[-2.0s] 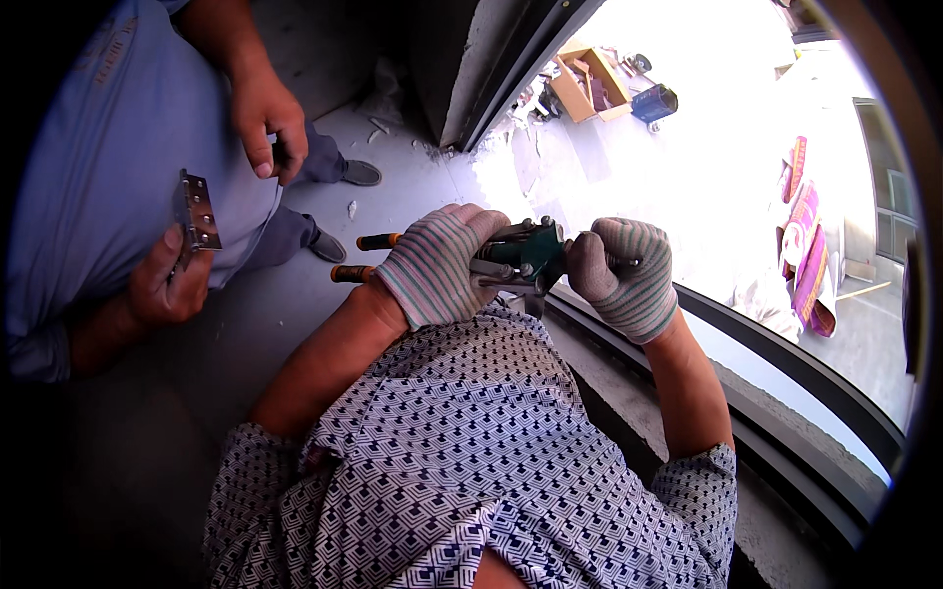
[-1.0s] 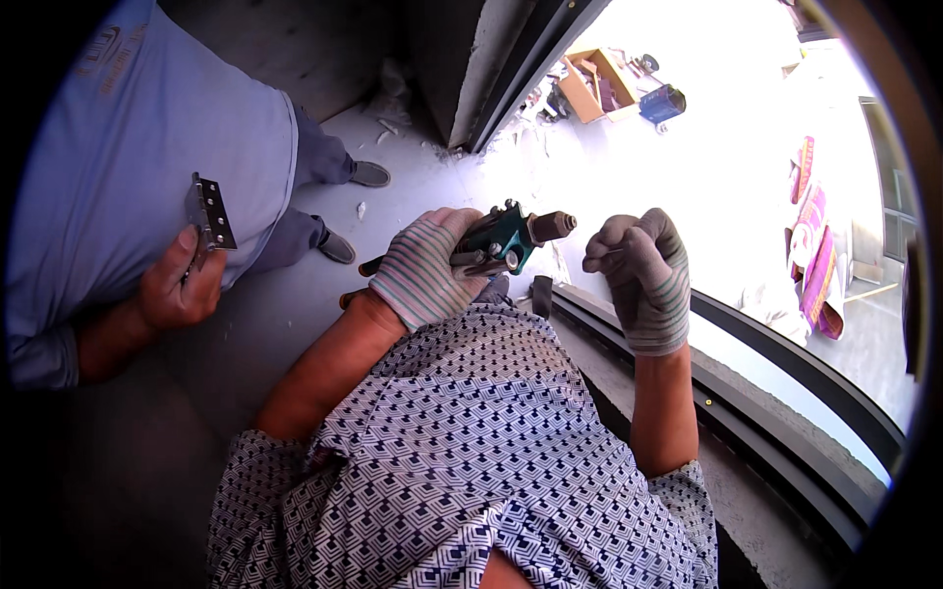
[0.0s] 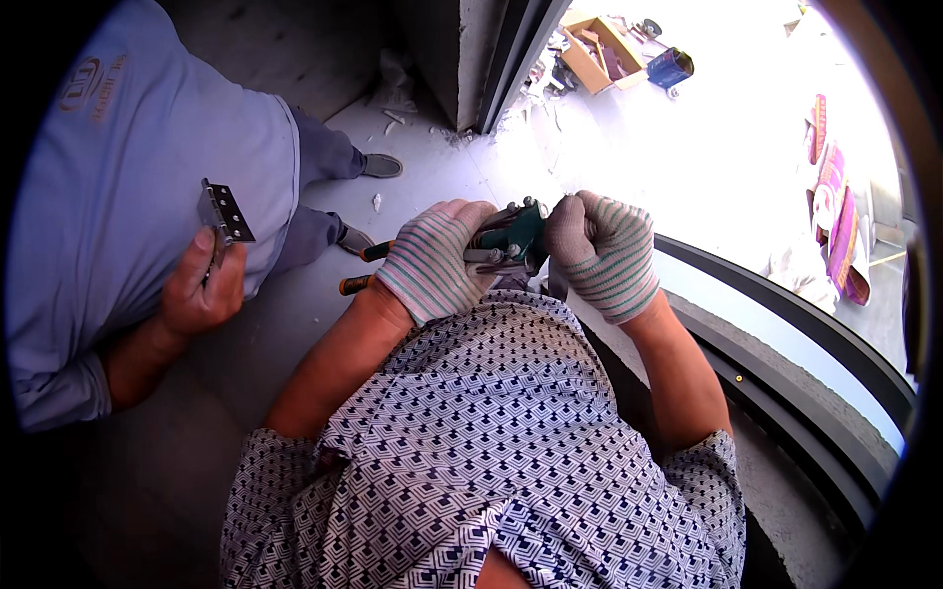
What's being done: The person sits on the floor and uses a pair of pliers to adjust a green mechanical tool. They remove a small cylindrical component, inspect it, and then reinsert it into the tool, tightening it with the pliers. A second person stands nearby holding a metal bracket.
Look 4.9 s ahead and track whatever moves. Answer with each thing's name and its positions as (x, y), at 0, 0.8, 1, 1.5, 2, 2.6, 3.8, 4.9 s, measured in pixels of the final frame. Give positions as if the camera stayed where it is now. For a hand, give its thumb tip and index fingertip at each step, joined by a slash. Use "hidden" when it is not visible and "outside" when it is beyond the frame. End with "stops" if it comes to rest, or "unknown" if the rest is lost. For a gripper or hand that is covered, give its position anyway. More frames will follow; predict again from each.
green two-handled rivet gun: (508, 240) (484, 240) (481, 247) (488, 246) (483, 253) (481, 259) (481, 272) (484, 282)
brown cylindrical nozzle sleeve: hidden hidden hidden hidden hidden (545, 246) (536, 261) (542, 271)
left hand: (495, 264)/(494, 210) (471, 268)/(473, 227) (473, 270)/(476, 236) (468, 273)/(469, 240) (459, 275)/(463, 244) (461, 281)/(463, 254) (463, 292)/(468, 267) (466, 301)/(468, 280)
right hand: (547, 205)/(566, 240) (538, 212)/(558, 248) (541, 228)/(556, 239) (556, 214)/(553, 231) (543, 224)/(549, 251) (562, 227)/(548, 244) (547, 250)/(555, 271) (552, 261)/(557, 275)

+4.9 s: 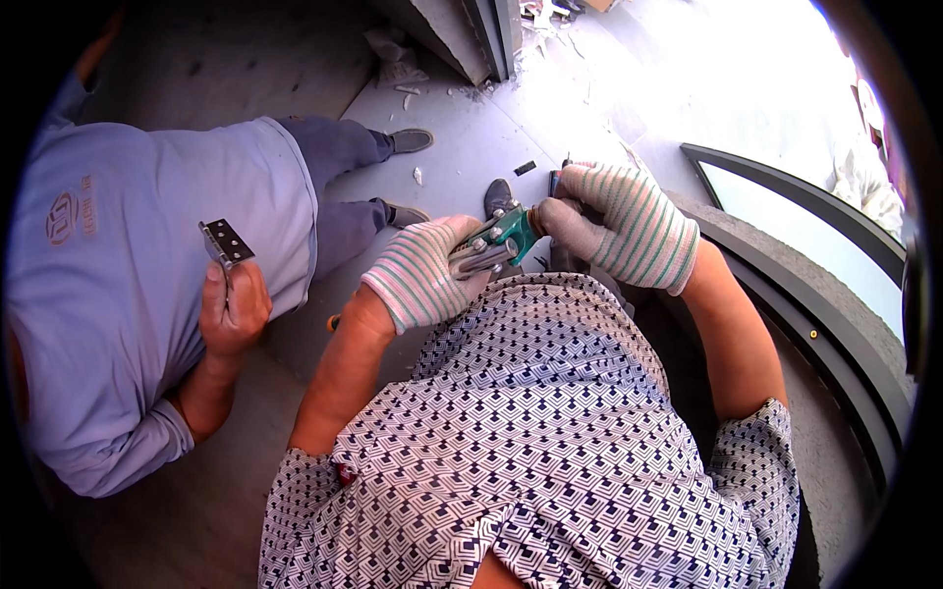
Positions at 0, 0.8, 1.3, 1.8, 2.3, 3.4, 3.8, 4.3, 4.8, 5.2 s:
brown cylindrical nozzle sleeve: (539, 221) (546, 217) (543, 225) (542, 228) (547, 227) (549, 228) (549, 232) (547, 228) (541, 229) (558, 215)
left hand: (481, 266)/(480, 243) (486, 267)/(490, 235) (488, 271)/(489, 241) (484, 272)/(483, 244) (482, 272)/(482, 248) (487, 273)/(483, 254) (487, 275)/(483, 255) (485, 276)/(480, 258) stops
right hand: (545, 208)/(563, 221) (546, 202)/(565, 211) (552, 212)/(577, 230) (549, 227)/(564, 233) (556, 214)/(568, 227) (554, 222)/(569, 220) (556, 223)/(556, 224) (553, 226)/(560, 226) (548, 216)/(566, 227) (574, 219)/(576, 205)

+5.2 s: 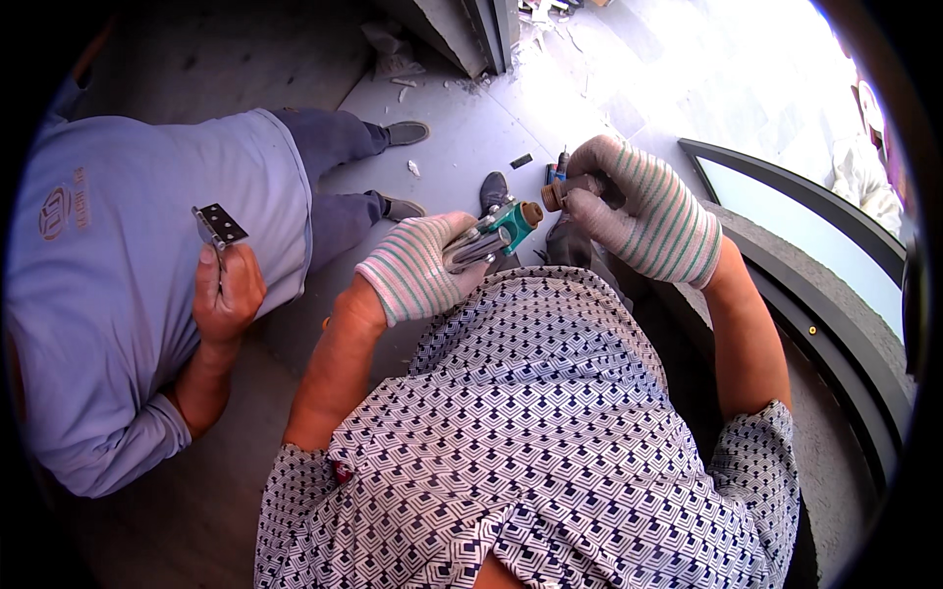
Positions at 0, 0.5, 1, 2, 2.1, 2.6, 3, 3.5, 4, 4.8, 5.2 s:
green two-handled rivet gun: (492, 236) (485, 249) (478, 245) (467, 245) (468, 245) (479, 232) (488, 197) (454, 148) (471, 156) (468, 241) (475, 247)
brown cylindrical nozzle sleeve: (557, 196) (571, 203) (566, 207) (551, 209) (551, 209) (547, 197) (547, 215) (555, 227) (580, 233) (548, 204) (552, 191)
left hand: (478, 261)/(474, 247) (482, 268)/(484, 232) (480, 254)/(483, 216) (484, 238)/(488, 199) (484, 238)/(488, 199) (491, 226)/(493, 191) (503, 210)/(509, 180) (492, 171)/(500, 155) (506, 174)/(514, 168) (494, 246)/(497, 247) (497, 252)/(500, 252)
right hand: (574, 199)/(576, 186) (587, 203)/(579, 201) (583, 211)/(574, 211) (576, 218)/(563, 214) (576, 218)/(563, 214) (570, 201)/(562, 210) (561, 223)/(554, 238) (563, 236)/(557, 247) (587, 250)/(586, 260) (553, 218)/(564, 230) (570, 242)/(579, 250)

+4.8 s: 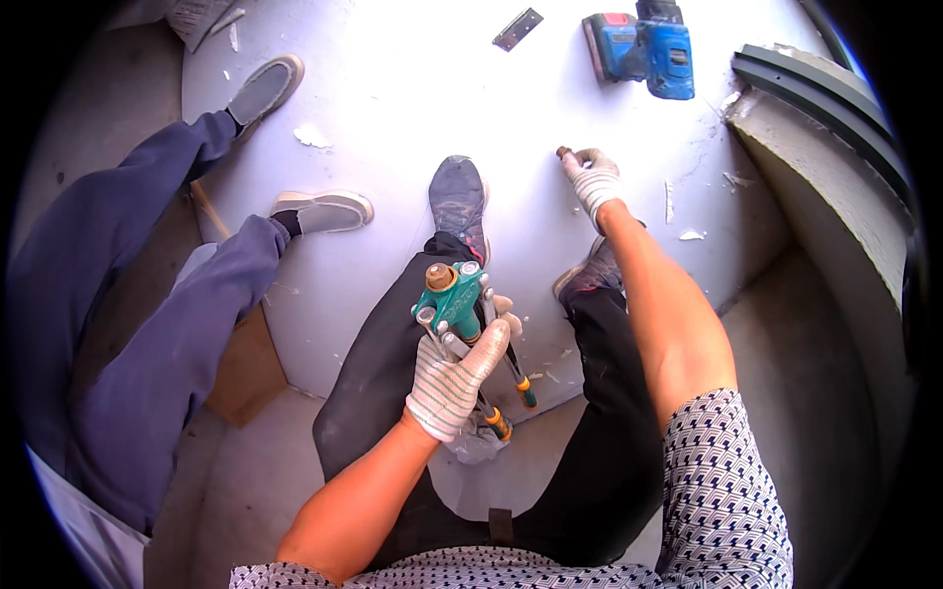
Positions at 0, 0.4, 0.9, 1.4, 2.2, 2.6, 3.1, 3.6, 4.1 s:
green two-handled rivet gun: (452, 305) (465, 312) (514, 480) (506, 467) (457, 135) (435, 119) (437, 158) (443, 144) (439, 149)
brown cylindrical nozzle sleeve: (566, 155) (564, 127) stops
left hand: (503, 325)/(502, 304) (508, 331)/(507, 310) (529, 495)/(520, 466) (553, 495)/(553, 471) (466, 172)/(463, 145) (451, 156)/(452, 125) (456, 192)/(458, 146) (454, 182)/(460, 134) (445, 186)/(461, 135)
right hand: (561, 153)/(575, 164) (590, 201)/(599, 203) (542, 480)/(542, 476) (563, 456)/(565, 436) (460, 162)/(451, 144) (441, 138)/(429, 121) (449, 141)/(425, 129) (451, 135)/(443, 115) (450, 138)/(434, 116)

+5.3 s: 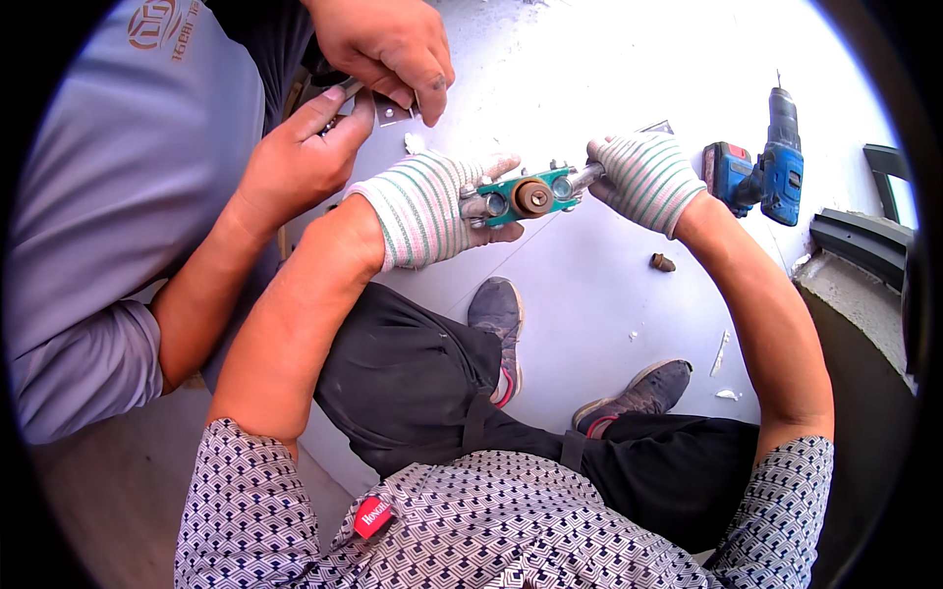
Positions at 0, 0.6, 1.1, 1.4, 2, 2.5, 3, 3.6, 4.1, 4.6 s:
green two-handled rivet gun: (528, 196) (523, 194) (540, 180) (557, 168) (558, 132) (556, 132) (552, 124) (596, 158) (657, 245) (644, 240)
left hand: (506, 231)/(510, 167) (493, 227)/(507, 158) (554, 225)/(567, 141) (583, 207)/(594, 146) (598, 169)/(589, 164) (587, 170)/(580, 145) (595, 165)/(590, 143) (617, 248)/(621, 205) (563, 238)/(564, 234) (526, 213)/(541, 212)
right hand: (602, 180)/(606, 165) (602, 179)/(606, 167) (579, 187)/(585, 170) (562, 185)/(559, 167) (607, 167)/(589, 148) (651, 56)/(612, 50) (627, 96)/(603, 96) (637, 155)/(615, 156) (730, 250)/(712, 250) (741, 248)/(728, 250)

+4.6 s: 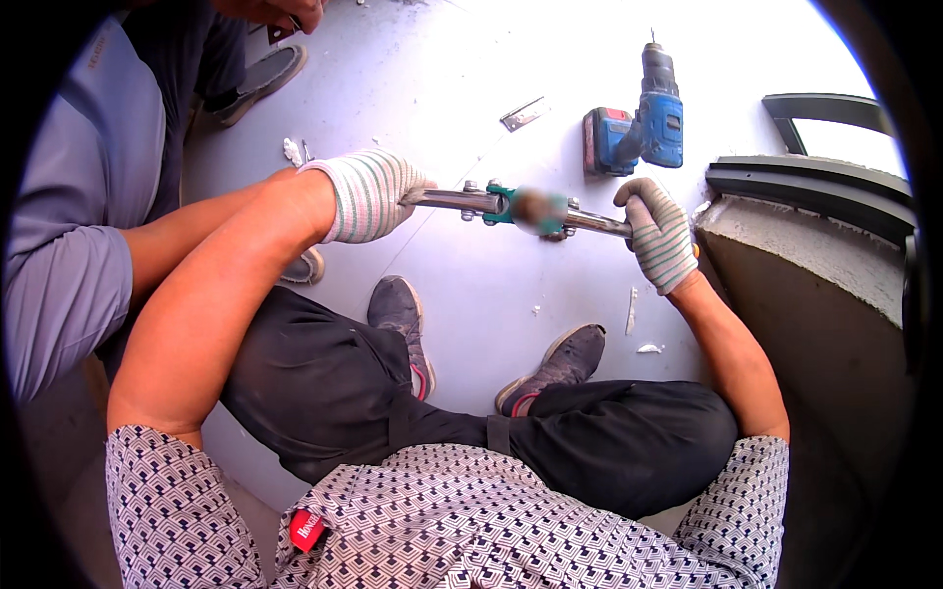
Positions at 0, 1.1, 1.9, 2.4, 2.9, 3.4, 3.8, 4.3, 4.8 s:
green two-handled rivet gun: (528, 209) (531, 209) (527, 210) (531, 211) (540, 214) (555, 165) (498, 123) (468, 110) (450, 105)
left hand: (405, 202)/(420, 199) (401, 188)/(408, 190) (399, 188)/(405, 190) (403, 191)/(413, 190) (413, 195)/(429, 193) (466, 209)/(471, 189) (522, 194)/(514, 168) (489, 170)/(493, 135) (476, 160)/(484, 137)
right hand: (634, 201)/(621, 206) (637, 198)/(628, 201) (632, 197)/(622, 201) (629, 199)/(617, 202) (619, 199)/(604, 205) (590, 174)/(574, 180) (528, 125)/(509, 128) (508, 120)/(493, 124) (563, 245)/(570, 226)

